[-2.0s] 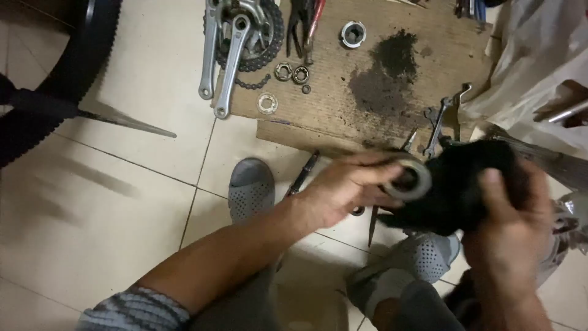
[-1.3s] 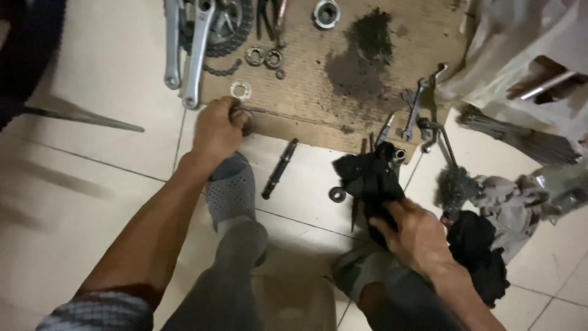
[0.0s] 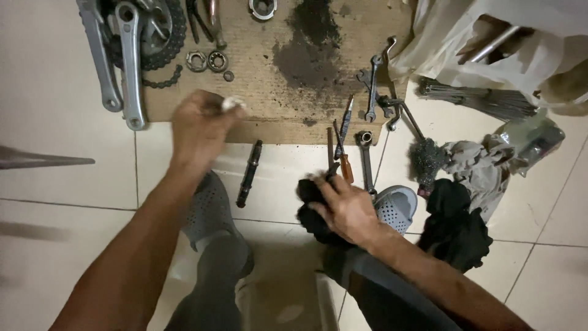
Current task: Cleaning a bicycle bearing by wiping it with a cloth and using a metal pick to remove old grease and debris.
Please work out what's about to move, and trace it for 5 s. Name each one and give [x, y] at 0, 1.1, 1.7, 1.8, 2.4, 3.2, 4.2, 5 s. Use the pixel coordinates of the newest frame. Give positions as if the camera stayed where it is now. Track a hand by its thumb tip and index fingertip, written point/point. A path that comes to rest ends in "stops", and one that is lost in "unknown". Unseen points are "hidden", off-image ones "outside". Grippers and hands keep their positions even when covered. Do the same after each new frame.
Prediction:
black cloth: [320, 213] [342, 215] stops
silver round bearing cone: [233, 105] [325, 115] [312, 108] [309, 109] [312, 117] [299, 125] [301, 117] [312, 107]
steel wool scrubber: [426, 159] [337, 110] [344, 106] [326, 102] [325, 114] [304, 113] [313, 112] [332, 96]
left hand: [245, 110]/[228, 104] [329, 127]/[324, 115] [308, 121]/[309, 111] [315, 116]/[317, 115] [310, 125]/[310, 124] [302, 130]/[307, 125] [310, 121]/[318, 116] [307, 113]/[308, 108]
right hand: [311, 205]/[314, 180] [354, 116]/[337, 97] [347, 106]/[345, 82] [335, 111]/[330, 87] [336, 112]/[324, 93] [329, 123]/[312, 104] [323, 127]/[320, 99] [338, 106]/[341, 85]

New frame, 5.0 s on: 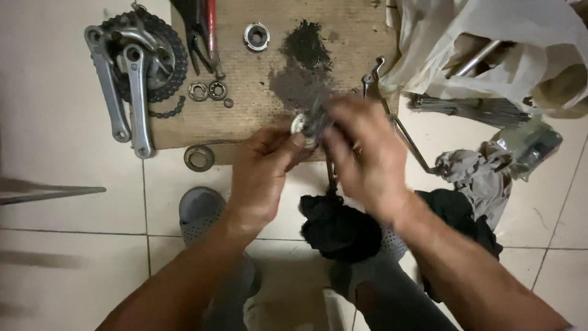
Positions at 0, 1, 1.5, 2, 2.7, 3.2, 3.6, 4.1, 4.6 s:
silver round bearing cone: [302, 130] [302, 127] [312, 138] [314, 140] [303, 141] [306, 137] [308, 135] [315, 143] [308, 141]
steel wool scrubber: [320, 120] [333, 127] [337, 137] [330, 136] [314, 138] [321, 148] [331, 150] [328, 146] [348, 152]
left hand: [300, 134]/[301, 129] [293, 132]/[301, 122] [320, 155]/[312, 117] [310, 146]/[318, 137] [289, 131]/[298, 134] [302, 145]/[312, 128] [304, 145]/[312, 119] [306, 159]/[307, 131] [297, 142]/[312, 129]
right hand: [326, 128]/[327, 109] [337, 131]/[339, 108] [344, 133]/[347, 114] [334, 138]/[333, 116] [316, 170]/[320, 131] [318, 154]/[317, 135] [324, 150]/[325, 133] [328, 147]/[328, 145] [349, 139]/[344, 123]

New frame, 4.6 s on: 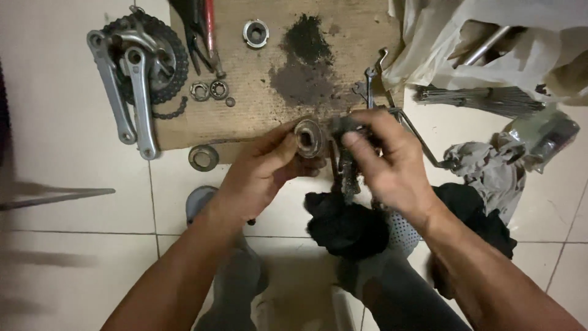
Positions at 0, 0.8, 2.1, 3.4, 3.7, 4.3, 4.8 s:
silver round bearing cone: [309, 137] [314, 130] [303, 127] [301, 125] [301, 118] [304, 126] [302, 123]
steel wool scrubber: [349, 147] [331, 134] [352, 126] [310, 188] stops
left hand: [297, 138]/[312, 125] [310, 140]/[315, 115] [293, 123]/[303, 107] [294, 126]/[302, 105] [293, 124]/[299, 98] [297, 130]/[300, 109] [296, 125]/[303, 108]
right hand: [350, 134]/[345, 118] [330, 131]/[329, 120] [340, 123]/[339, 109] [336, 168]/[332, 159] [337, 164]/[335, 155] [338, 160]/[339, 155] [341, 153]/[338, 147]

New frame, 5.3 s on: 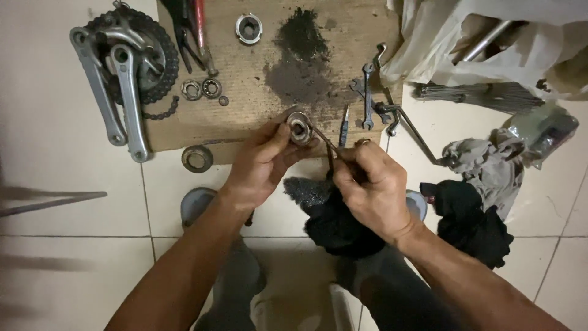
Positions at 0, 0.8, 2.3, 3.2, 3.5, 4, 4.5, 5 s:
orange-handled screwdriver pick: [336, 153] [333, 153] [329, 152] [330, 149] [333, 157] [332, 156] [329, 156] [323, 161]
left hand: [287, 125]/[299, 110] [277, 118]/[301, 131] [281, 123]/[292, 107] [286, 126]/[295, 107] [287, 130]/[296, 110] [280, 126]/[295, 107] [283, 132]/[297, 114] [322, 134]/[304, 117]
right hand: [339, 159]/[340, 156] [336, 160]/[338, 158] [333, 162]/[332, 156] [332, 161]/[335, 157] [335, 168]/[337, 161] [333, 165]/[331, 159] [330, 163]/[326, 148] [325, 172]/[320, 154]

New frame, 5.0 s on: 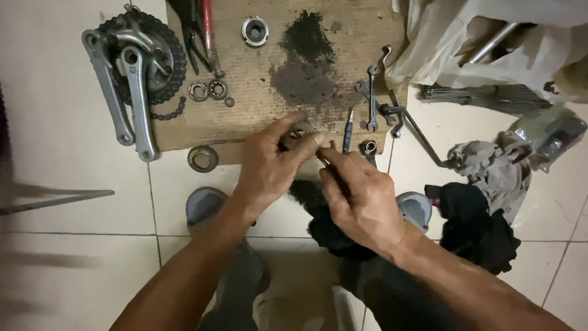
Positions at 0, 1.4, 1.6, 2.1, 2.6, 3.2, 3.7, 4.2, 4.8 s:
silver round bearing cone: [297, 134] [302, 135] [299, 136] [299, 145] [303, 146] [303, 139] [303, 133] [303, 126] [293, 121]
orange-handled screwdriver pick: [324, 161] [326, 151] [325, 146] [321, 148] [322, 148] [320, 143] [317, 144] [317, 143] [306, 140]
left hand: [323, 134]/[306, 117] [287, 120]/[306, 125] [284, 119]/[305, 127] [285, 122]/[308, 135] [288, 122]/[312, 136] [289, 120]/[311, 126] [286, 118]/[309, 114] [286, 117]/[307, 109] [282, 121]/[289, 105]
right hand: [327, 172]/[322, 154] [333, 161]/[326, 147] [334, 160]/[326, 146] [332, 164]/[326, 154] [338, 167]/[330, 156] [336, 162]/[326, 148] [331, 163]/[320, 154] [329, 167]/[318, 158] [312, 156]/[307, 145]

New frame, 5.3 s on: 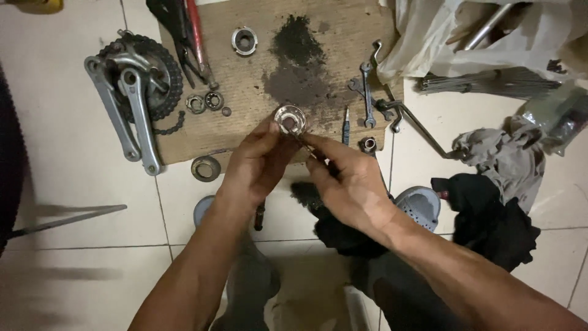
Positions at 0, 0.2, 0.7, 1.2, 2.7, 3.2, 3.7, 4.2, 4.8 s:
silver round bearing cone: [289, 121] [291, 124] [296, 127] [294, 123] [290, 124] [291, 126] [296, 128] stops
left hand: [278, 123]/[290, 107] [278, 123]/[291, 115] [280, 127]/[293, 128] [284, 133]/[291, 125] [285, 133]/[288, 122] [286, 136]/[290, 123] [284, 137]/[292, 129] [288, 138]/[294, 128] [282, 133]/[298, 132]
right hand: [309, 158]/[299, 138] [315, 160]/[304, 141] [322, 161]/[307, 144] [317, 161]/[302, 145] [311, 175]/[300, 161] [312, 172]/[301, 157] [309, 168]/[300, 152] [314, 166]/[305, 152] [313, 172]/[300, 162]

